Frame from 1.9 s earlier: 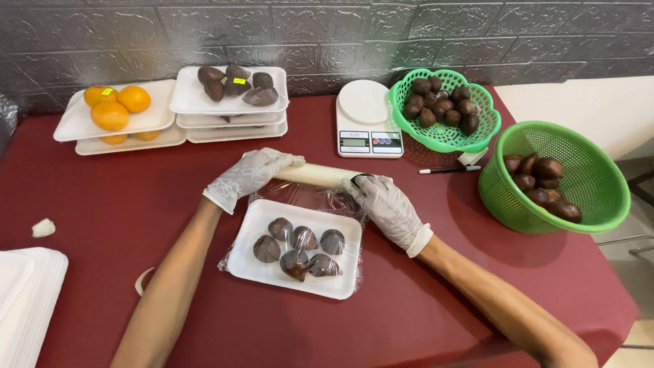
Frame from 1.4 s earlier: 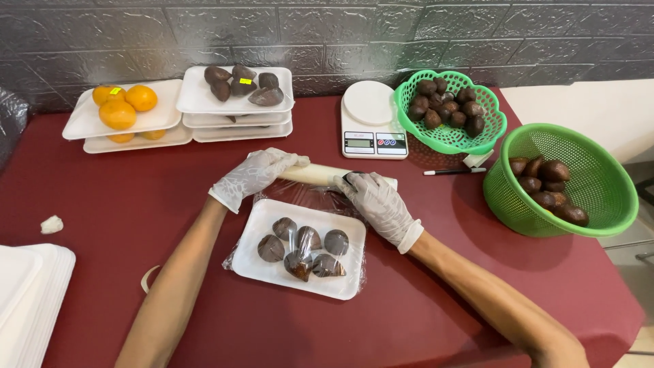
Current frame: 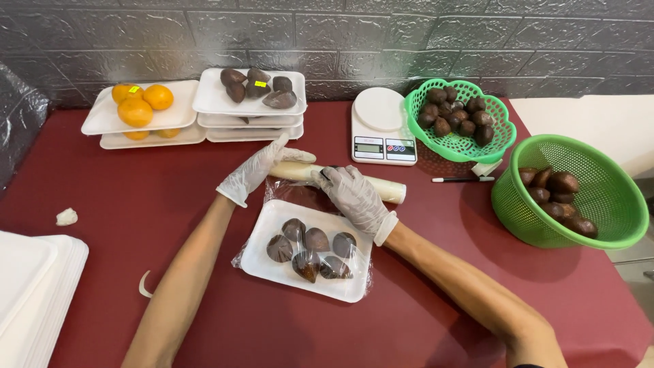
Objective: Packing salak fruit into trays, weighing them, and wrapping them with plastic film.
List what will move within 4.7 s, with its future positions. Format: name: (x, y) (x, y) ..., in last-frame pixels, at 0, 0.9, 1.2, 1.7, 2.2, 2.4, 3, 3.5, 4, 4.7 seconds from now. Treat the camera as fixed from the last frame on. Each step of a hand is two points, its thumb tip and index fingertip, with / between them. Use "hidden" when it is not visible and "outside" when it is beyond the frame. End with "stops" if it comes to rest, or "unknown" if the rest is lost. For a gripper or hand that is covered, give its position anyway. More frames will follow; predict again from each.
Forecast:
roll of plastic film: (337, 180) (338, 183) (339, 183) (343, 183) (344, 177) (346, 176) (347, 173) (345, 167) stops
black-handled scissors: (320, 178) (297, 173) (289, 173) (282, 175) (416, 202) (420, 213) (430, 218) stops
left hand: (286, 130)/(313, 159) (279, 127)/(312, 154) (277, 126)/(310, 153) (278, 123)/(312, 153) (307, 167)/(308, 154) (302, 175)/(307, 156) (308, 174)/(312, 158) (349, 204)/(351, 199) (346, 209)/(346, 206) (333, 214)/(335, 208)
right hand: (324, 182)/(319, 173) (304, 171)/(305, 171) (304, 171)/(302, 170) (288, 168)/(287, 168) (424, 217)/(425, 204) (428, 226)/(431, 220) (351, 215)/(350, 207) (352, 215)/(352, 209) (343, 216)/(346, 211) (331, 213)/(334, 203)

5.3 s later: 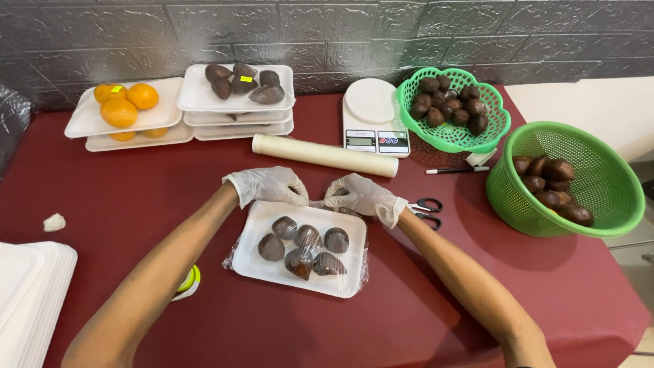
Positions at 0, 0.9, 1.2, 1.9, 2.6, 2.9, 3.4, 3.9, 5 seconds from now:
white foam tray of six salak fruits: (299, 249) (300, 247) (300, 247) (301, 244) (298, 245) (302, 244) (300, 239) (312, 234) (311, 235)
left hand: (311, 207)/(310, 205) (289, 196)/(290, 194) (285, 196)/(289, 189) (275, 196)/(277, 183) (263, 185)/(249, 173) (261, 200)/(252, 207) (256, 206)/(255, 207) (255, 205)/(256, 200) (245, 225)/(243, 220)
right hand: (321, 206)/(324, 205) (305, 207)/(308, 203) (299, 208)/(301, 204) (304, 205)/(304, 199) (321, 203)/(321, 201) (341, 219)/(344, 209) (343, 208)/(345, 206) (356, 184)/(351, 182) (378, 179)/(343, 192)

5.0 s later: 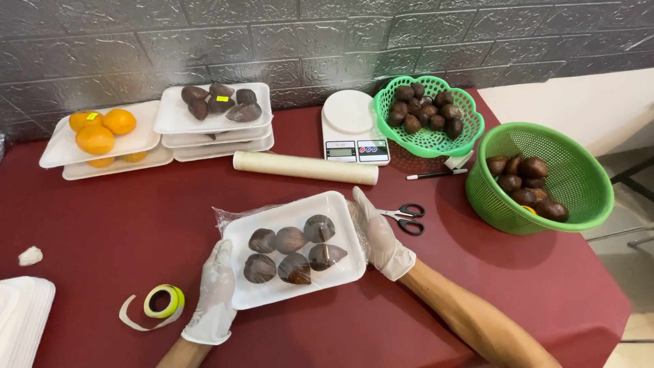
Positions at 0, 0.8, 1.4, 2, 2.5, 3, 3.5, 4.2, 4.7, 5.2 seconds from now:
white foam tray of six salak fruits: (293, 249) (299, 250) (299, 255) (301, 256) (299, 256) (293, 246) (290, 246) (288, 245) (295, 241) (286, 237)
left hand: (226, 244)/(224, 239) (232, 246)/(250, 240) (231, 251)/(249, 244) (235, 255)/(250, 252) (232, 255)/(252, 249) (225, 251)/(242, 243) (224, 255)/(244, 244) (220, 258)/(244, 240) (231, 249)/(260, 229) (226, 255)/(249, 239)
right hand: (353, 189)/(319, 204) (351, 189)/(322, 191) (342, 204)/(342, 204) (336, 204)/(350, 211) (346, 202)/(338, 207) (350, 188)/(323, 191) (346, 202)/(348, 219) (348, 209)/(322, 194) (347, 200)/(325, 190) (349, 197)/(353, 223)

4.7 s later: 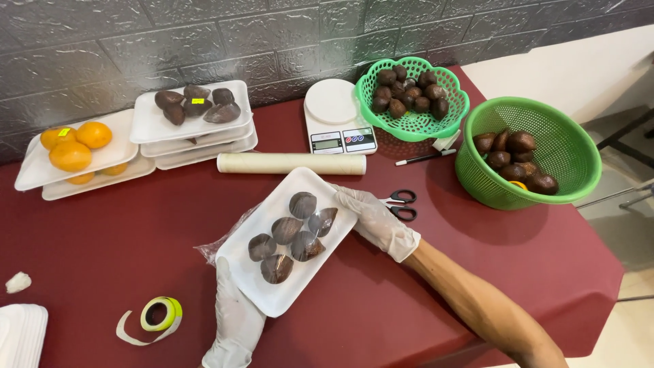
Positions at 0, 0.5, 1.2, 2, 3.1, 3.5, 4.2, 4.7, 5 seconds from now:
white foam tray of six salak fruits: (286, 240) (277, 237) (279, 237) (279, 236) (275, 238) (275, 234) (328, 260) (312, 265) (300, 257)
left hand: (220, 256)/(250, 231) (217, 261)/(240, 242) (213, 260)/(239, 240) (215, 263)/(240, 251) (213, 264)/(238, 247) (215, 263)/(241, 247) (243, 244)/(290, 242) (265, 220)/(307, 223) (243, 219)/(282, 220)
right hand: (335, 194)/(313, 185) (337, 190)/(344, 216) (348, 193)/(333, 208) (345, 183)/(339, 194) (334, 193)/(344, 218) (334, 190)/(306, 189) (353, 179)/(333, 189) (324, 181)/(304, 203) (311, 215)/(312, 217)

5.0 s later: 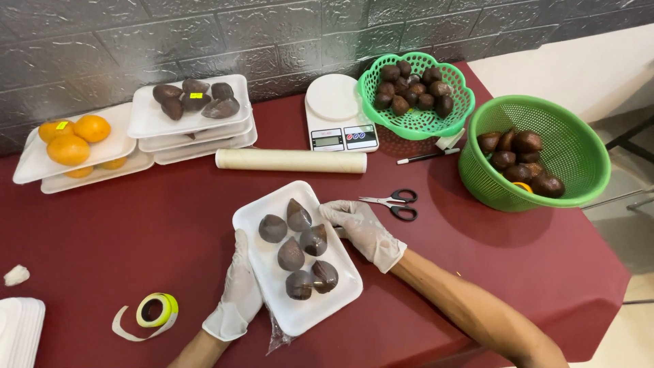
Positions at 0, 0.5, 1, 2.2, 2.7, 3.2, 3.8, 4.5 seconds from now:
white foam tray of six salak fruits: (297, 257) (304, 258) (264, 231) (254, 227) (278, 215) (281, 224) (272, 221) (278, 226)
left hand: (239, 217)/(280, 219) (234, 234)/(271, 225) (198, 236)/(230, 211) (190, 250)/(224, 219) (189, 243)/(230, 204) (210, 226)/(243, 214) (201, 229)/(236, 207) (211, 238)/(245, 213)
right hand: (309, 213)/(311, 216) (317, 206)/(308, 202) (333, 194)/(316, 210) (334, 202)/(316, 213) (341, 188)/(326, 183) (347, 175)/(329, 192) (342, 189)/(343, 206) (336, 198)/(343, 199)

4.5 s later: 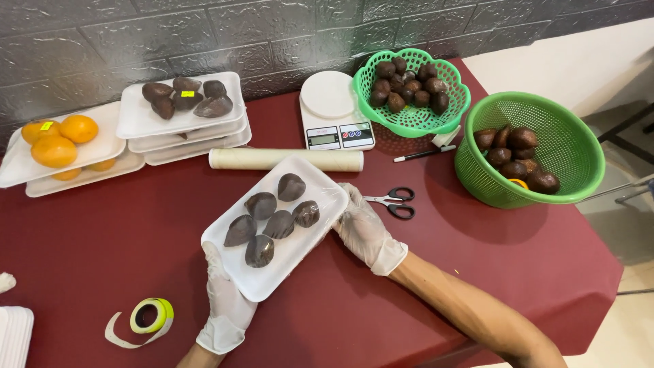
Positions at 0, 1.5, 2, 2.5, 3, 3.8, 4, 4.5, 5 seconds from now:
white foam tray of six salak fruits: (275, 227) (269, 223) (283, 223) (297, 243) (292, 237) (300, 243) (300, 243) (309, 250) (316, 254)
left hand: (206, 241)/(241, 214) (204, 251)/(237, 219) (231, 252)/(256, 219) (246, 236)/(286, 236) (239, 240)/(266, 258) (251, 249)/(271, 258) (252, 249)/(271, 256) (258, 252)/(272, 251) (262, 254)/(273, 246)
right hand: (333, 198)/(340, 199) (340, 194)/(322, 188) (344, 187)/(338, 194) (338, 184)/(325, 184) (332, 186)/(321, 179) (327, 188)/(324, 180) (326, 191)/(321, 180) (333, 182)/(324, 172) (329, 186)/(318, 184)

